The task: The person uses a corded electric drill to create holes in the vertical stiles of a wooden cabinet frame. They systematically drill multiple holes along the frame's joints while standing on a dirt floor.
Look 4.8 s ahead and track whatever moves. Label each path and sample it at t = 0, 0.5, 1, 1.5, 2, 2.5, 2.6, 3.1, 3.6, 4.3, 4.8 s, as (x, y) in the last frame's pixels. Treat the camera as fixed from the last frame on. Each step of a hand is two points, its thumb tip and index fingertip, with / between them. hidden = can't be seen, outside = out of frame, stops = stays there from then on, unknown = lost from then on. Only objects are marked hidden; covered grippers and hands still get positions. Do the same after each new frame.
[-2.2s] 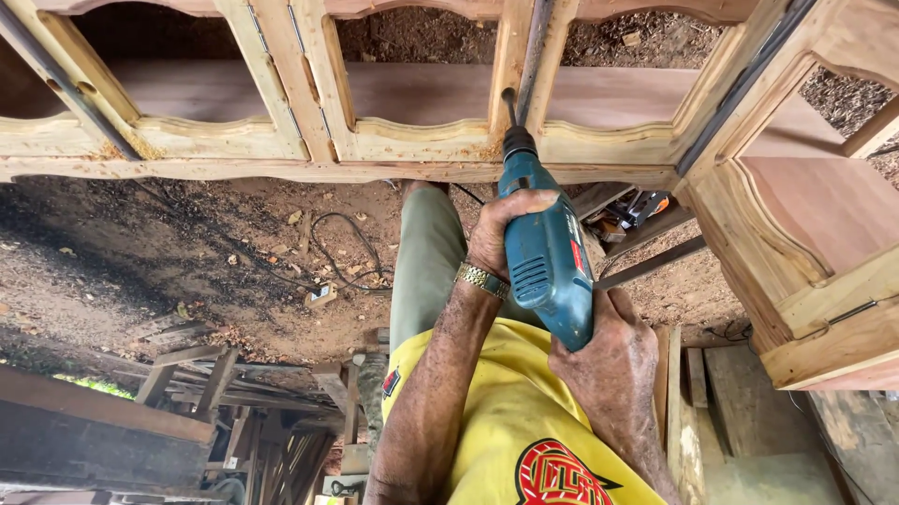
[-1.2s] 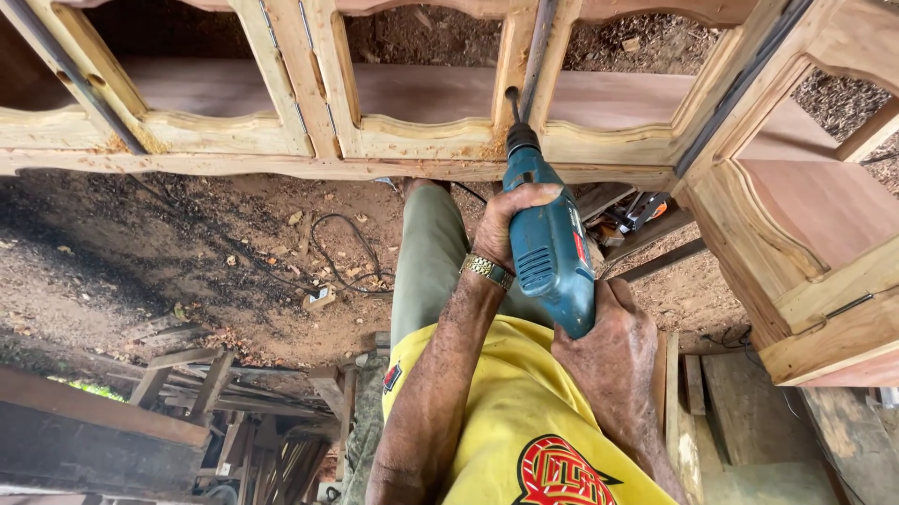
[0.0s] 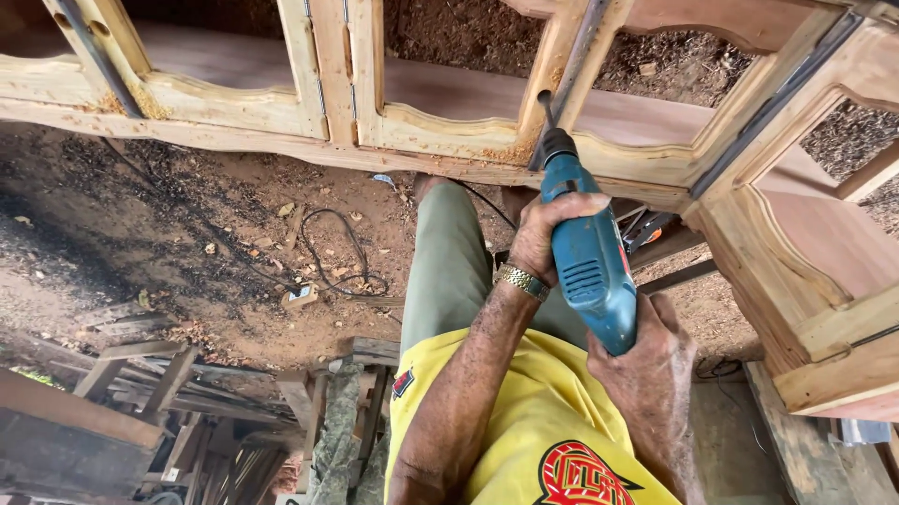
blue corded electric drill: (589, 243) (583, 243) (579, 244) (586, 239) (576, 239) (580, 241) (580, 242) (606, 244) (592, 313) (598, 255) (594, 237)
left hand: (590, 202)/(594, 196) (585, 200)/(592, 198) (581, 202)/(591, 202) (592, 200)/(593, 198) (581, 204)/(587, 197) (589, 207)/(591, 198) (591, 207)/(597, 199) (614, 208)/(613, 204) (605, 274)/(591, 252) (612, 216)/(597, 206) (605, 192)/(606, 194)
right hand: (596, 328)/(619, 308) (590, 329)/(617, 312) (581, 328)/(609, 315) (593, 322)/(618, 308) (581, 327)/(608, 311) (575, 322)/(604, 306) (569, 320)/(601, 305) (605, 332)/(634, 317) (592, 396)/(629, 365) (594, 341)/(622, 326) (582, 313)/(619, 304)

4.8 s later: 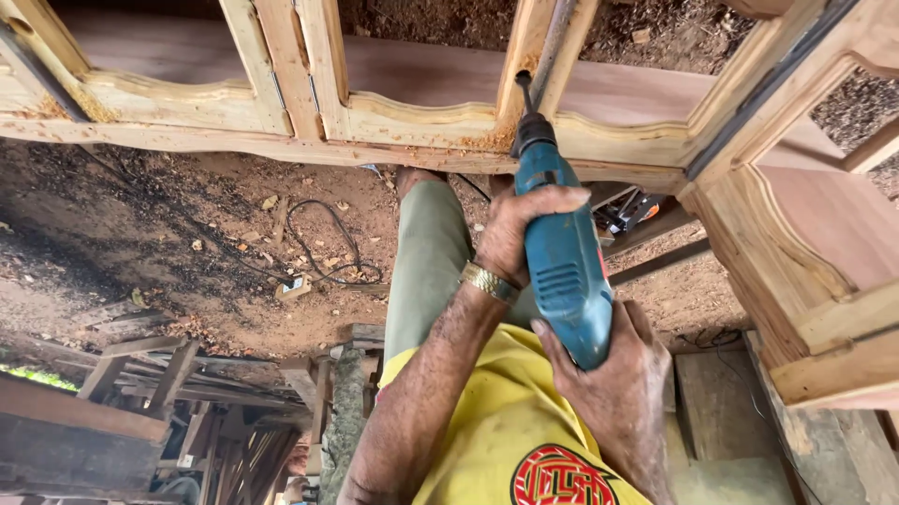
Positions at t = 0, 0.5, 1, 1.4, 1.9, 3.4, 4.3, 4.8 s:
blue corded electric drill: (560, 244) (571, 236) (567, 234) (570, 233) (573, 236) (567, 436) (577, 301) (576, 295)
left hand: (569, 196)/(574, 193) (578, 189)/(580, 193) (574, 187)/(578, 189) (577, 188)/(577, 190) (576, 190)/(579, 190) (602, 423)/(579, 344) (607, 277)/(590, 249) (605, 274)/(589, 249)
right hand: (549, 328)/(589, 318) (576, 333)/(600, 312) stops

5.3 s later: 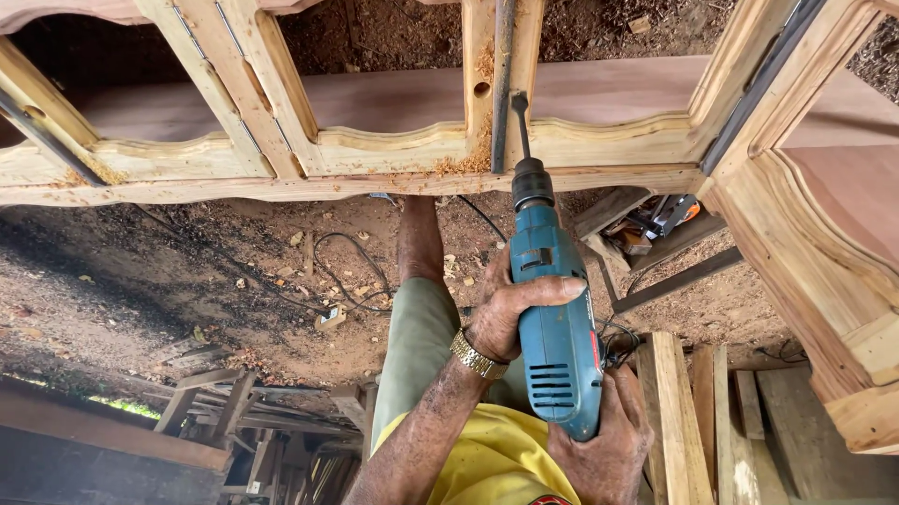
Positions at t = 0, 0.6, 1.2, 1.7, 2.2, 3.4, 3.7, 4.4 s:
blue corded electric drill: (555, 310) (553, 312) (574, 302) (593, 296) (591, 299) (561, 296) stops
left hand: (569, 286)/(563, 261) (566, 287)/(562, 260) (526, 212)/(526, 212) (530, 124)/(553, 148) (545, 143)/(571, 159) (515, 162)/(559, 164) (525, 166)/(556, 176) (524, 168)/(559, 165)
right hand: (556, 400)/(584, 376) (559, 402)/(584, 370) (552, 387)/(585, 366) (565, 392)/(588, 370) (552, 391)/(578, 369) (537, 385)/(570, 364) (544, 386)/(574, 364) (546, 391)/(572, 363)

